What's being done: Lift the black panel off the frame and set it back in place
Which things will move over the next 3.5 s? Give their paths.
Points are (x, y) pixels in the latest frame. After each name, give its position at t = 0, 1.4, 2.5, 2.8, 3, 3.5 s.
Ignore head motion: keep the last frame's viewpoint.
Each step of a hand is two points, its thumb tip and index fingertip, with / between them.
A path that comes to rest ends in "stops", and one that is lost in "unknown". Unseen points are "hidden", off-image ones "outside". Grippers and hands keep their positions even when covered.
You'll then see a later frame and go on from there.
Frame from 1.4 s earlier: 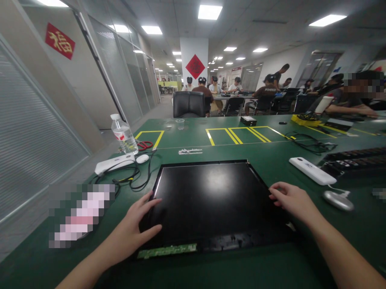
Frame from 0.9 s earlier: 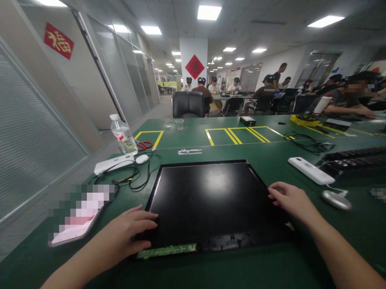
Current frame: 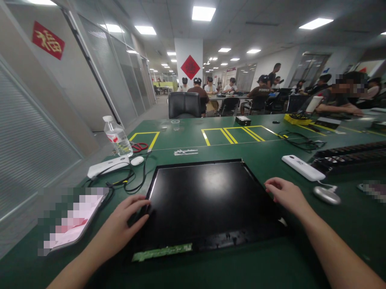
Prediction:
flat black display panel: (204, 198) (203, 194) (203, 195) (201, 194) (200, 193) (200, 189)
left hand: (149, 215)/(152, 204) (142, 203)/(140, 193) (144, 203)/(150, 194) (138, 197)/(149, 195) (142, 211)/(148, 195) (138, 215)/(145, 191)

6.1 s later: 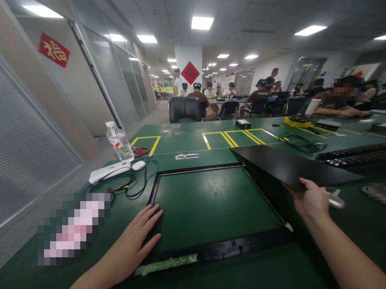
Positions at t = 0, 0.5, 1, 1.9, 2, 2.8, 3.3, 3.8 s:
flat black display panel: (289, 165) (289, 165) (259, 165) (207, 194) (203, 196) (190, 199) (195, 201) (200, 202)
left hand: (155, 234)/(164, 212) (155, 234)/(164, 211) (150, 215)/(157, 202) (134, 211)/(142, 197) (131, 210)/(137, 196) (136, 213)/(137, 198) (145, 215)/(147, 197) (150, 215)/(151, 199)
right hand: (298, 179)/(314, 179) (299, 178)/(314, 178) (295, 183)/(296, 173) (277, 194)/(265, 182) (273, 194)/(260, 183) (265, 190)/(265, 176) (267, 185)/(271, 176) (269, 181)/(272, 176)

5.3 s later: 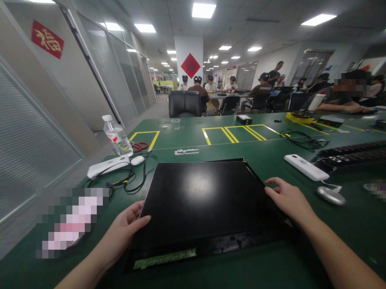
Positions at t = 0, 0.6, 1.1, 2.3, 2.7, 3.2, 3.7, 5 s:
left hand: (156, 216)/(156, 203) (156, 215)/(155, 196) (152, 207)/(152, 193) (154, 213)/(154, 202) (151, 214)/(153, 202) (149, 214)/(151, 202) (151, 218)/(153, 202) (144, 246)/(162, 239)

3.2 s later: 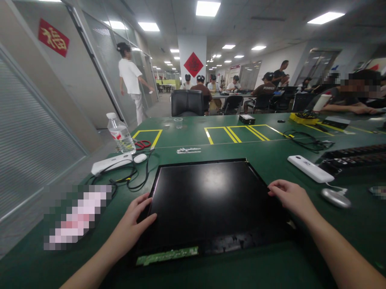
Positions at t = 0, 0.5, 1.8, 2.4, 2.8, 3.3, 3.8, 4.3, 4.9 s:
left hand: (152, 211)/(154, 199) (154, 215)/(156, 200) (148, 243)/(165, 236) (149, 243)/(165, 238) (150, 243)/(165, 239) (150, 243)/(164, 239) (152, 242)/(165, 240) (152, 243)/(163, 237) (148, 214)/(141, 215)

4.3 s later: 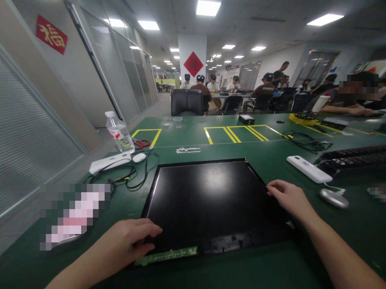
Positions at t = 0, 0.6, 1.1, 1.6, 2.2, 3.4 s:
left hand: (150, 243)/(163, 237) (147, 214)/(140, 215) (145, 212)/(140, 222) unknown

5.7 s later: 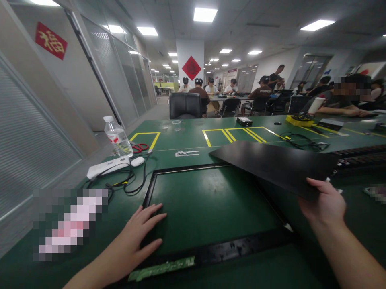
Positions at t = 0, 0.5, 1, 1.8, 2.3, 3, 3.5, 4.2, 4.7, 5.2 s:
flat black display panel: (279, 165) (293, 165) (290, 166) (278, 163) (252, 175) (211, 198) (186, 199) (188, 201) (195, 202) (199, 202)
left hand: (157, 238)/(168, 216) (156, 238)/(167, 217) (157, 238)/(168, 216) (155, 228)/(164, 210) (147, 209)/(151, 198) (135, 202)/(143, 197) (128, 203)/(129, 188) (139, 205)/(137, 188) (145, 205)/(145, 191) (152, 211)/(150, 191)
right hand: (304, 180)/(312, 176) (306, 179)/(324, 185) (297, 179)/(315, 181) (295, 178)/(306, 179) (303, 183)/(306, 175) (284, 186)/(273, 178) (262, 194)/(254, 185) (263, 190)/(262, 186) (267, 188)/(266, 186) (269, 188)/(267, 186)

